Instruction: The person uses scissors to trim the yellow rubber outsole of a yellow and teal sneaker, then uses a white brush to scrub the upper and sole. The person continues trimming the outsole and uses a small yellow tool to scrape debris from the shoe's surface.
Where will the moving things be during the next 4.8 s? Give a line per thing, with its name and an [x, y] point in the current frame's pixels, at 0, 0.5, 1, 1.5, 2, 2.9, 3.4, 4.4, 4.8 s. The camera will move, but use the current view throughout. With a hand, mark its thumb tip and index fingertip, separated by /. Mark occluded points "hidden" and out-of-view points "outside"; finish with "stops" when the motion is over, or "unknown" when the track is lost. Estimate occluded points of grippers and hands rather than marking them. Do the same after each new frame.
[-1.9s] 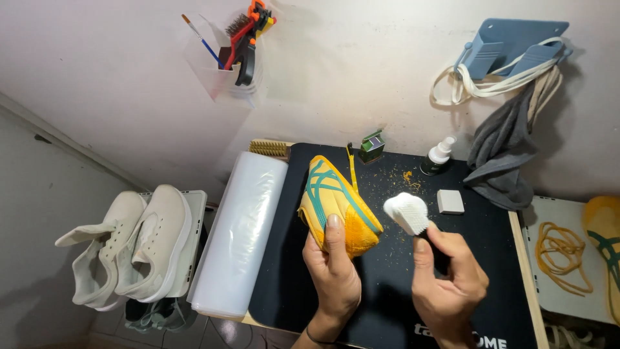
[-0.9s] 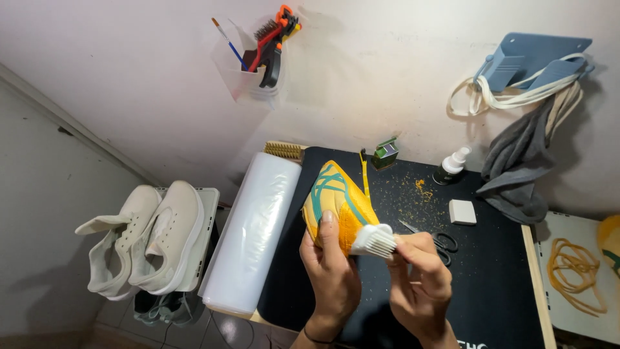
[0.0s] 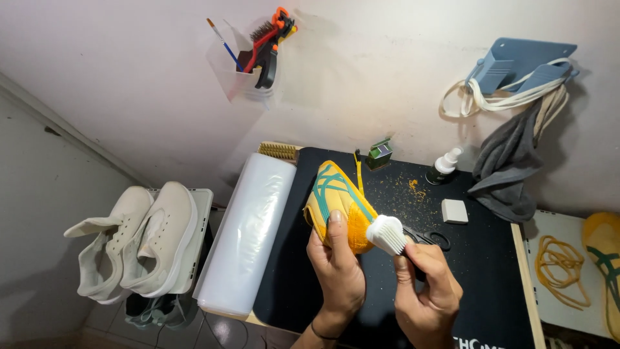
white brush with black handle: [390, 237] [396, 232] [388, 235] [403, 241] [415, 216] [382, 227] [380, 226] [372, 226] [376, 204]
left hand: [334, 216]/[346, 203] [345, 220]/[360, 209] [340, 217]/[359, 214] [346, 217]/[361, 211] [354, 203]/[362, 208] [350, 199]/[341, 220] [350, 195]/[342, 216] [346, 195]/[333, 215] [343, 196]/[332, 217]
right hand: [398, 258]/[405, 248] [405, 256]/[413, 245] [398, 256]/[405, 245] [414, 262]/[422, 252] [440, 222]/[439, 209] [409, 214]/[399, 210] [405, 218]/[391, 213] [394, 215]/[383, 210] [409, 196]/[389, 192]

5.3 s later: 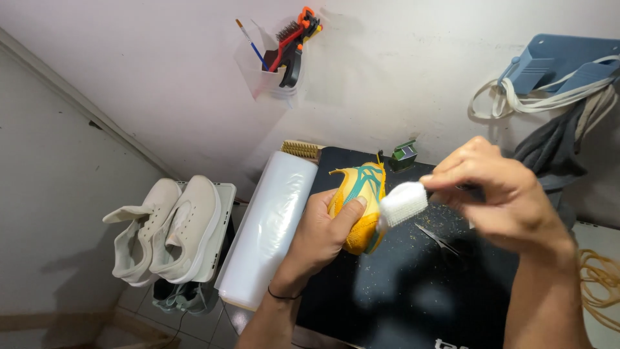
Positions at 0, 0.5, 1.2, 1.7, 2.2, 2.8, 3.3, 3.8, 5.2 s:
white brush with black handle: [407, 202] [380, 246] [387, 240] [397, 218] [386, 240] [374, 260] [405, 169] [427, 145] [385, 251]
left hand: [364, 199]/[348, 220] [365, 200]/[355, 219] [364, 199]/[352, 220] [362, 201]/[348, 222] [361, 197]/[353, 218] [363, 198]/[355, 218] [356, 195]/[349, 216] [345, 189]/[341, 210] [346, 215]/[359, 201]
right hand: [434, 196]/[423, 188] [408, 228]/[393, 230] [414, 223]/[400, 227] [428, 208]/[416, 204] [415, 221]/[401, 226] [405, 243]/[391, 242] [429, 170]/[424, 162] [452, 156]/[448, 144] [411, 267]/[414, 255]

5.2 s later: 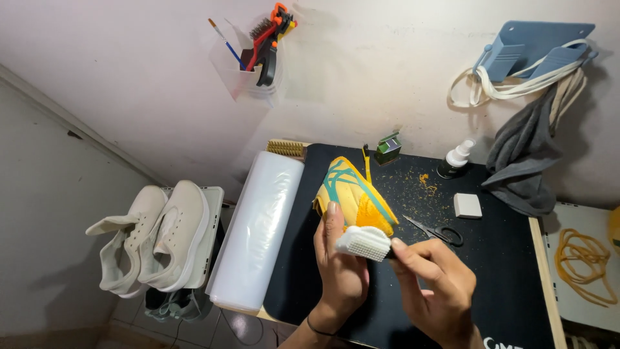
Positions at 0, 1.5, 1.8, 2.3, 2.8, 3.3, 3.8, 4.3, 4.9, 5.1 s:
yellow and teal sneaker: [353, 197] [365, 208] [351, 206] [345, 212] [353, 205] [368, 199] [354, 173] [361, 174] [356, 172] [353, 173]
white brush with black handle: [369, 243] [449, 217] [398, 247] [434, 205] [382, 255] [463, 197] [416, 185] [449, 177] [447, 151] [400, 186]
left hand: [330, 210]/[343, 196] [341, 222]/[355, 199] [327, 221]/[340, 199] [314, 224]/[332, 201] [351, 246]/[332, 221] [353, 196]/[367, 206] [352, 174]/[363, 185] [351, 177]/[369, 180] [346, 174]/[361, 174] [346, 174]/[365, 176]
right hand: [396, 258]/[397, 245] [465, 241]/[475, 233] [415, 264]/[428, 256] [448, 233]/[456, 223] [406, 269]/[412, 258] [475, 227]/[484, 214] [429, 204]/[430, 193] [473, 183]/[470, 182] [467, 154]/[471, 154] [416, 181]/[417, 180]

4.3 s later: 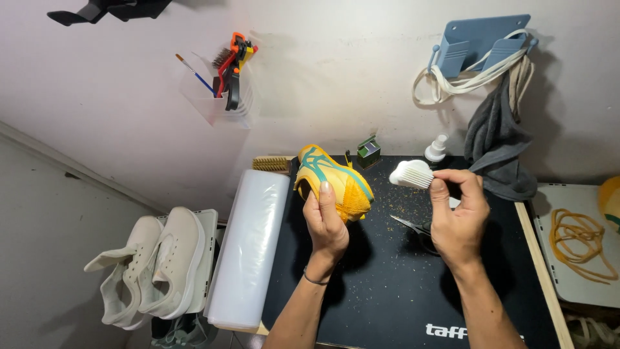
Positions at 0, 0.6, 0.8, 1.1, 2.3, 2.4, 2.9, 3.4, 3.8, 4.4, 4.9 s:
yellow and teal sneaker: [334, 182] [329, 180] [326, 182] [323, 176] [320, 179] [318, 178] [316, 180] [317, 183] [319, 184] [324, 181] [332, 183]
white brush with black handle: [416, 174] [410, 150] [368, 189] [365, 175] [384, 170] [364, 205] [371, 182] [370, 196] [380, 190] [376, 165] [372, 163]
left hand: [324, 186]/[343, 187] [320, 184]/[336, 182] [319, 184]/[339, 184] [320, 178]/[338, 183] [300, 176]/[320, 173] [299, 178]/[319, 175] [292, 178]/[310, 171] [294, 180]/[312, 170] [299, 182]/[314, 177] [310, 183]/[328, 179] [321, 190]/[343, 191]
right hand: [438, 178]/[436, 176] [429, 151]/[433, 150] [382, 182]/[383, 182] [379, 169]/[385, 171] [402, 168]/[403, 167] [376, 194]/[377, 192] [383, 177]/[382, 180] [380, 187]/[380, 192] [394, 183]/[392, 188] [394, 173]/[394, 173] [394, 160]/[399, 166]

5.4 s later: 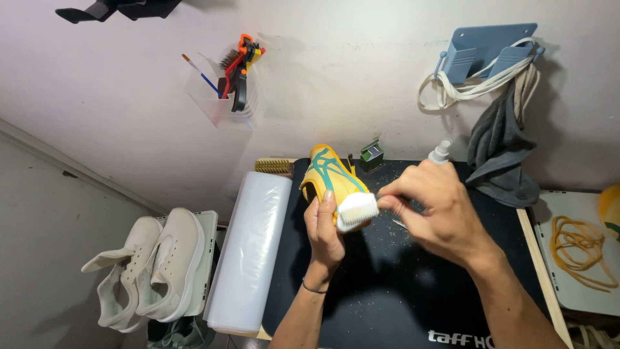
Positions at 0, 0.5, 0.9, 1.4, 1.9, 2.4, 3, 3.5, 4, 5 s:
yellow and teal sneaker: [333, 180] [333, 186] [334, 179] [337, 184] [329, 181] [327, 181] [328, 184] [317, 185] [315, 186] [316, 178]
white brush with black handle: [359, 210] [373, 179] [356, 218] [384, 162] [361, 205] [358, 197] [387, 183] [353, 211] [370, 175] [336, 197]
left hand: [331, 192]/[351, 204] [331, 189]/[350, 198] [332, 189]/[348, 207] [336, 188]/[349, 203] [333, 190]/[345, 194] [326, 192]/[339, 205] [313, 186]/[334, 182] [295, 189]/[309, 177] [285, 186]/[296, 175] [288, 201]/[302, 193]
right hand: [376, 196]/[383, 201] [393, 172]/[397, 177] [371, 202]/[375, 208] [407, 158]/[409, 163] [373, 189]/[377, 195] [379, 186]/[383, 192] [405, 177]/[407, 177] [365, 197]/[366, 197] [385, 168]/[386, 173] [355, 187]/[359, 190]

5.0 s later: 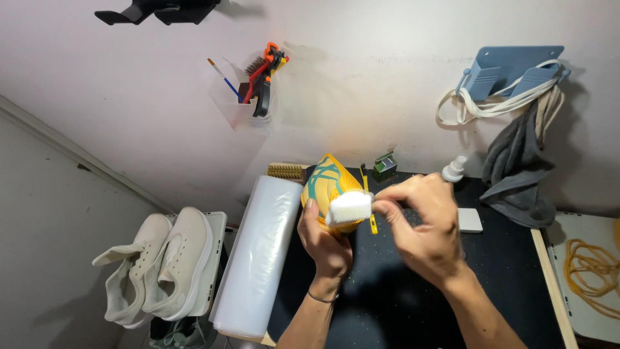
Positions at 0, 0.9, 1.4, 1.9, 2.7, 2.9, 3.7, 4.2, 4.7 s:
yellow and teal sneaker: [330, 187] [341, 196] [348, 209] [349, 210] [339, 209] [333, 207] [327, 200] [336, 198] [343, 196]
white brush with black handle: [353, 207] [401, 181] [420, 193] [428, 191] [407, 208] [390, 193] [377, 205] [371, 223] [359, 216]
left hand: [301, 209]/[315, 202] [318, 212]/[330, 186] [342, 239]/[354, 222] [349, 261]/[349, 254] [358, 234]/[313, 209] [358, 235]/[312, 202] [362, 214]/[326, 188] [361, 226]/[347, 190] [374, 223]/[355, 192]
right hand: [372, 199]/[376, 202] [382, 209]/[369, 192] [386, 217]/[383, 204] [382, 215]/[395, 212] [370, 217]/[381, 228] [363, 223]/[381, 233] [394, 229]/[388, 228] [397, 216]/[390, 215] [384, 201]/[393, 202]

